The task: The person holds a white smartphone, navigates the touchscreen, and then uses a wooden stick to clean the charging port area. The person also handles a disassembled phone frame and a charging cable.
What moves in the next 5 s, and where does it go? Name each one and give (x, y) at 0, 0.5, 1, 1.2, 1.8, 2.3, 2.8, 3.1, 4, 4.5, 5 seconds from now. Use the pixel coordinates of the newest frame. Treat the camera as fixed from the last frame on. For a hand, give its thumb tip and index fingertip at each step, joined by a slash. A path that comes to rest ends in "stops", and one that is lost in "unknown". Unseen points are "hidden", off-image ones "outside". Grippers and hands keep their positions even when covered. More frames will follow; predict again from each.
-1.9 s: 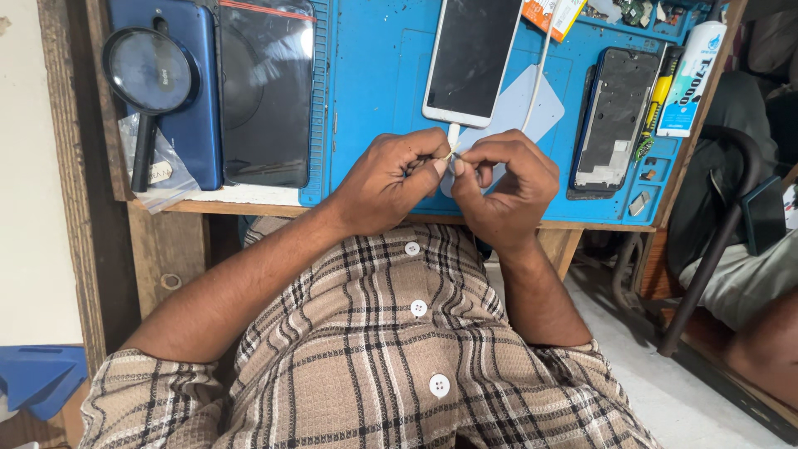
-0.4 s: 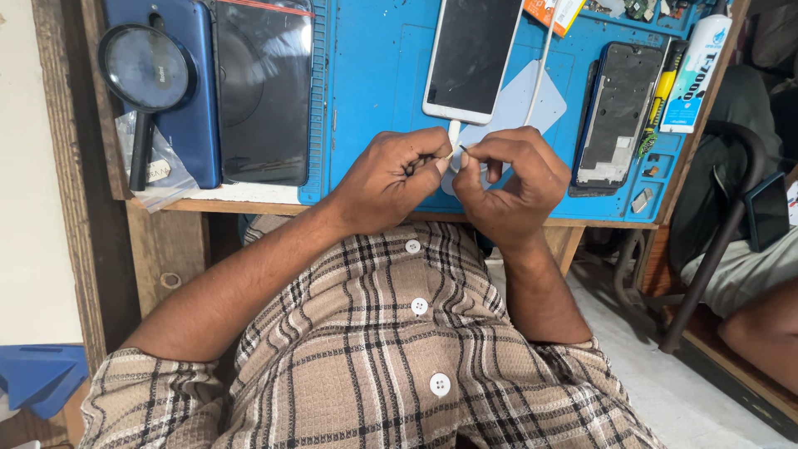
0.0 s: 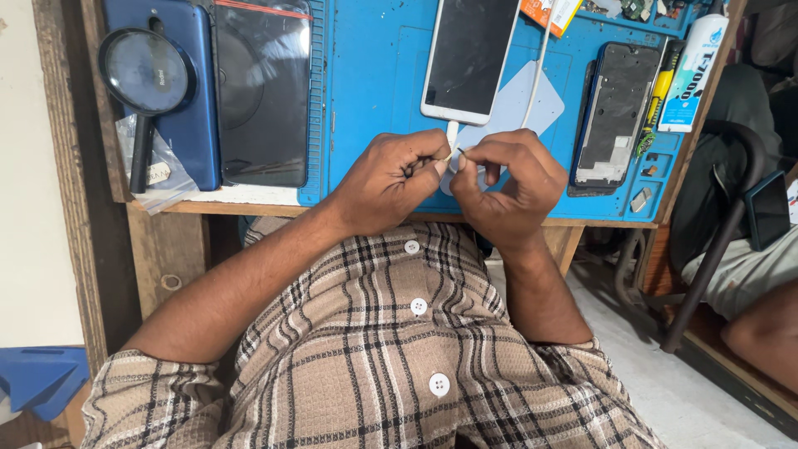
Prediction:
small metal razor blade: (455, 160) (456, 161) (452, 164) (452, 164) (455, 163) (444, 178) (450, 175) (443, 180) (444, 177) (482, 140) (498, 150)
right hand: (461, 156)/(473, 154) (460, 157)/(473, 156) (459, 155)/(472, 154) (459, 153)/(471, 151) (464, 150)/(474, 151) (449, 162)/(462, 165) (460, 160)/(471, 163) (450, 167)/(460, 169) (452, 161)/(465, 164) (483, 142)/(496, 142) (499, 151)/(508, 143)

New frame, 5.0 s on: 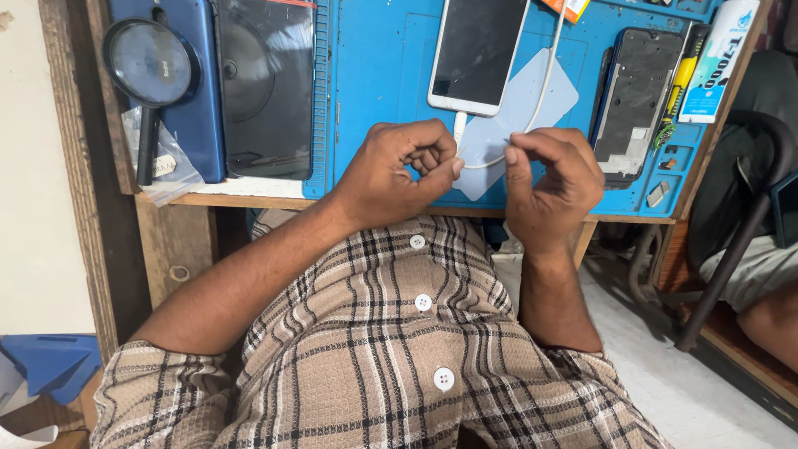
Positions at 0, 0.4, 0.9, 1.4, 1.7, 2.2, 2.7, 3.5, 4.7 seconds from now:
thin wooden stick: (458, 157) (464, 155) (474, 154) (477, 161) (477, 159) (484, 160) (464, 152) (467, 146) (470, 145)
small metal razor blade: (509, 141) (513, 138) (496, 132) hidden hidden hidden hidden (470, 158) (474, 159)
left hand: (460, 167)/(449, 172) (465, 166)/(459, 172) (465, 171)/(457, 172) (455, 155)/(468, 156) (464, 169)/(476, 161) (461, 174)/(475, 159) (461, 159)/(460, 160) (459, 158)/(472, 146) (456, 159)/(474, 141)
right hand: (510, 142)/(519, 134) (510, 146)/(525, 134) (495, 146)/(496, 137) (498, 148)/(498, 149) (494, 147)/(496, 150) (505, 145)/(507, 149) (506, 141)/(508, 131) (475, 150)/(483, 148) (477, 151)/(489, 150)

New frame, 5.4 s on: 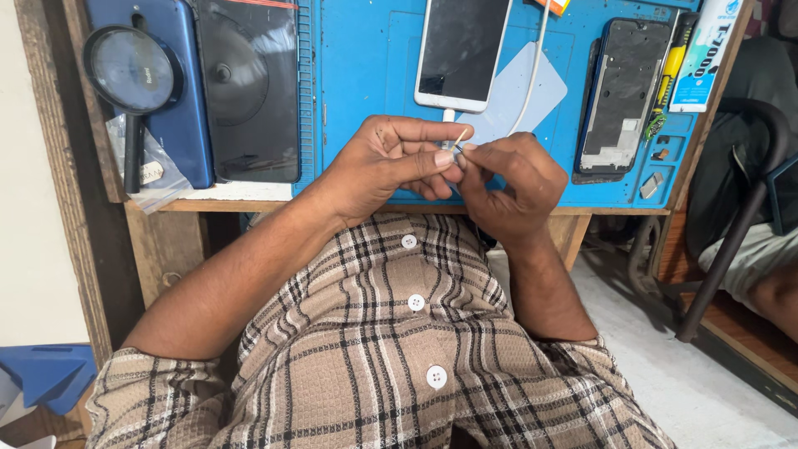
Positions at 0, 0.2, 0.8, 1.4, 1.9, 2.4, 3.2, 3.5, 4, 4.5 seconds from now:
left hand: (447, 157)/(467, 133) (445, 159)/(465, 137) (445, 157)/(469, 135) (449, 164)/(471, 138) (450, 162)/(462, 150) (451, 161)/(463, 149) (447, 162)/(467, 138) (448, 163)/(466, 137) stops

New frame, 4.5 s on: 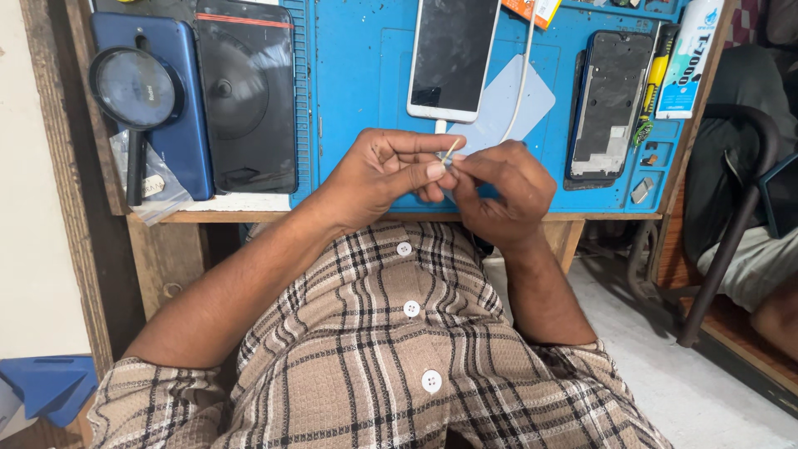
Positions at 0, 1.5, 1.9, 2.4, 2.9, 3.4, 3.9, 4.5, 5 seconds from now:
left hand: (441, 171)/(460, 143) (440, 171)/(460, 144) (441, 172)/(454, 151) (438, 167)/(452, 154) (439, 169)/(454, 154) (442, 167)/(453, 152) stops
right hand: (454, 161)/(465, 160) (462, 156)/(473, 151) (468, 154)/(481, 152) (468, 153)/(478, 151) (470, 150)/(480, 148) (455, 161)/(469, 157) (461, 154)/(474, 149) (461, 154)/(472, 150) (457, 159)/(468, 154)

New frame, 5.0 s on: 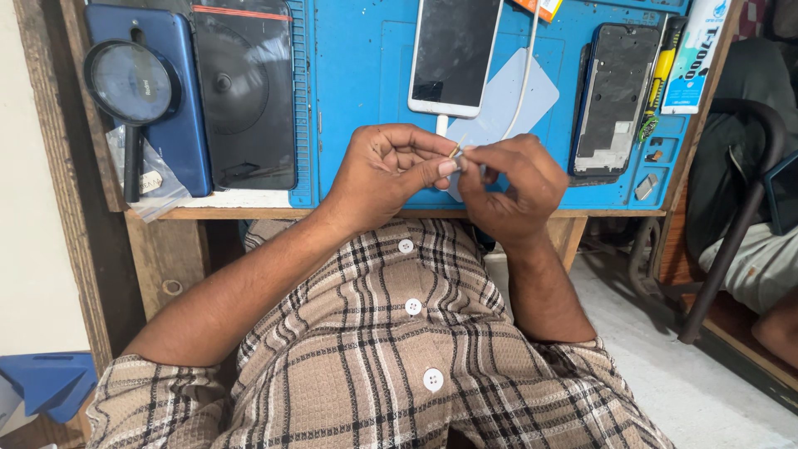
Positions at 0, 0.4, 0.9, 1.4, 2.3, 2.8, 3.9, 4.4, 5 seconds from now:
small metal razor blade: (459, 158) (454, 161) (455, 163) (462, 160) (457, 160) (461, 161) (465, 164) (557, 108) hidden
right hand: (460, 155)/(471, 151) (460, 158)/(469, 153) (462, 155)/(472, 150) (469, 152)/(478, 147) (465, 156)/(473, 152) (465, 158)/(475, 155) (476, 155)/(482, 153) (558, 113)/(565, 109) (548, 124)/(552, 113)

